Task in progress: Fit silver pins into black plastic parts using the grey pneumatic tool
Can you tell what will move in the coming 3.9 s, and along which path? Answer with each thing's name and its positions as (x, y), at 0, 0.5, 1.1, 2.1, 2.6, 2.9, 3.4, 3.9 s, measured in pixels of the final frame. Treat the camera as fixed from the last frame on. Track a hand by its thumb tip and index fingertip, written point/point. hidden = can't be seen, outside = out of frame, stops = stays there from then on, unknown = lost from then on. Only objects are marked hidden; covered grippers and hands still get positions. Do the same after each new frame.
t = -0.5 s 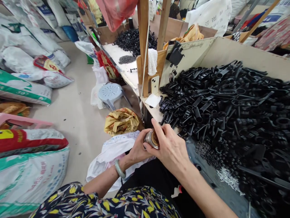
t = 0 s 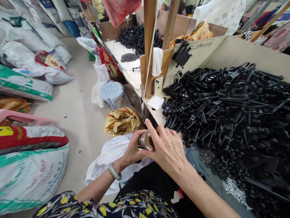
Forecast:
steel thermos bottle: (142, 143) (142, 140) (139, 135) (133, 111) (142, 95) (153, 97) (159, 95) (159, 95)
steel thermos cup lid: (149, 141) (149, 136) (144, 129) (129, 104) (134, 85) (152, 87) (160, 84) (161, 83)
white tissue: (155, 102) (155, 102) (155, 102) (155, 101) (156, 97) (177, 92) (180, 95) (179, 98)
left hand: (153, 149)/(147, 133) (153, 147)/(147, 130) (150, 141)/(144, 126) (144, 112)/(138, 107) (152, 96)/(142, 87) (161, 96)/(151, 88) (166, 94)/(157, 88) (166, 95)/(155, 86)
right hand: (144, 149)/(146, 120) (142, 149)/(144, 114) (142, 137)/(141, 109) (154, 106)/(155, 108) (161, 99)/(160, 101) (183, 90)/(181, 91) (188, 92)/(188, 93) (189, 95)/(188, 95)

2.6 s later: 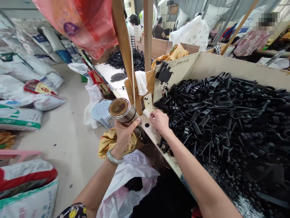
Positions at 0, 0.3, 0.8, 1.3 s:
steel thermos bottle: (130, 117) (142, 116) (149, 112) (150, 112)
steel thermos cup lid: (121, 110) (140, 106) (149, 102) (149, 100)
white tissue: (147, 113) (166, 107) (168, 110) (168, 113)
left hand: (140, 118)/(130, 109) (151, 115)/(139, 107) (156, 110)/(146, 105) (156, 111)/(144, 103)
right hand: (152, 116)/(152, 117) (170, 106)/(169, 107) (175, 109)/(176, 109) (177, 111)/(176, 111)

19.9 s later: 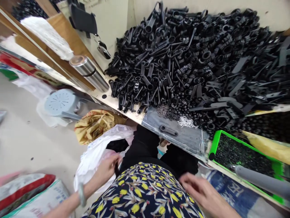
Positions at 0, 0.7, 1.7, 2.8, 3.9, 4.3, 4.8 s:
black plastic part with ring end: (169, 130) (170, 129) (155, 131) (151, 127) (172, 130) (179, 128) (177, 131)
left hand: (128, 152)/(128, 154) (162, 130)/(162, 120) (163, 131)/(162, 128) (158, 120)/(155, 127) (187, 116)/(185, 117) (180, 134)/(185, 132) (177, 134)/(180, 133)
right hand: (181, 176)/(178, 176) (171, 133)/(171, 130) (175, 136)/(171, 136) (173, 134)/(170, 129) (190, 136)/(185, 133) (184, 126)/(183, 127) (184, 129)/(182, 129)

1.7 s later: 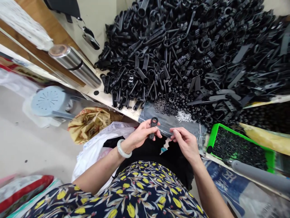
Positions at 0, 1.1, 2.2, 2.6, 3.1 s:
black plastic part with ring end: (153, 128) (149, 124) (171, 126) (178, 123) (175, 127)
left hand: (161, 127)/(160, 125) (156, 116)/(153, 124) (186, 110)/(183, 112) (179, 129)/(184, 127) (176, 130)/(179, 128)
right hand: (174, 132)/(170, 132) (172, 130)/(168, 125) (189, 131)/(184, 128) (183, 121)/(181, 121) (183, 123)/(181, 124)

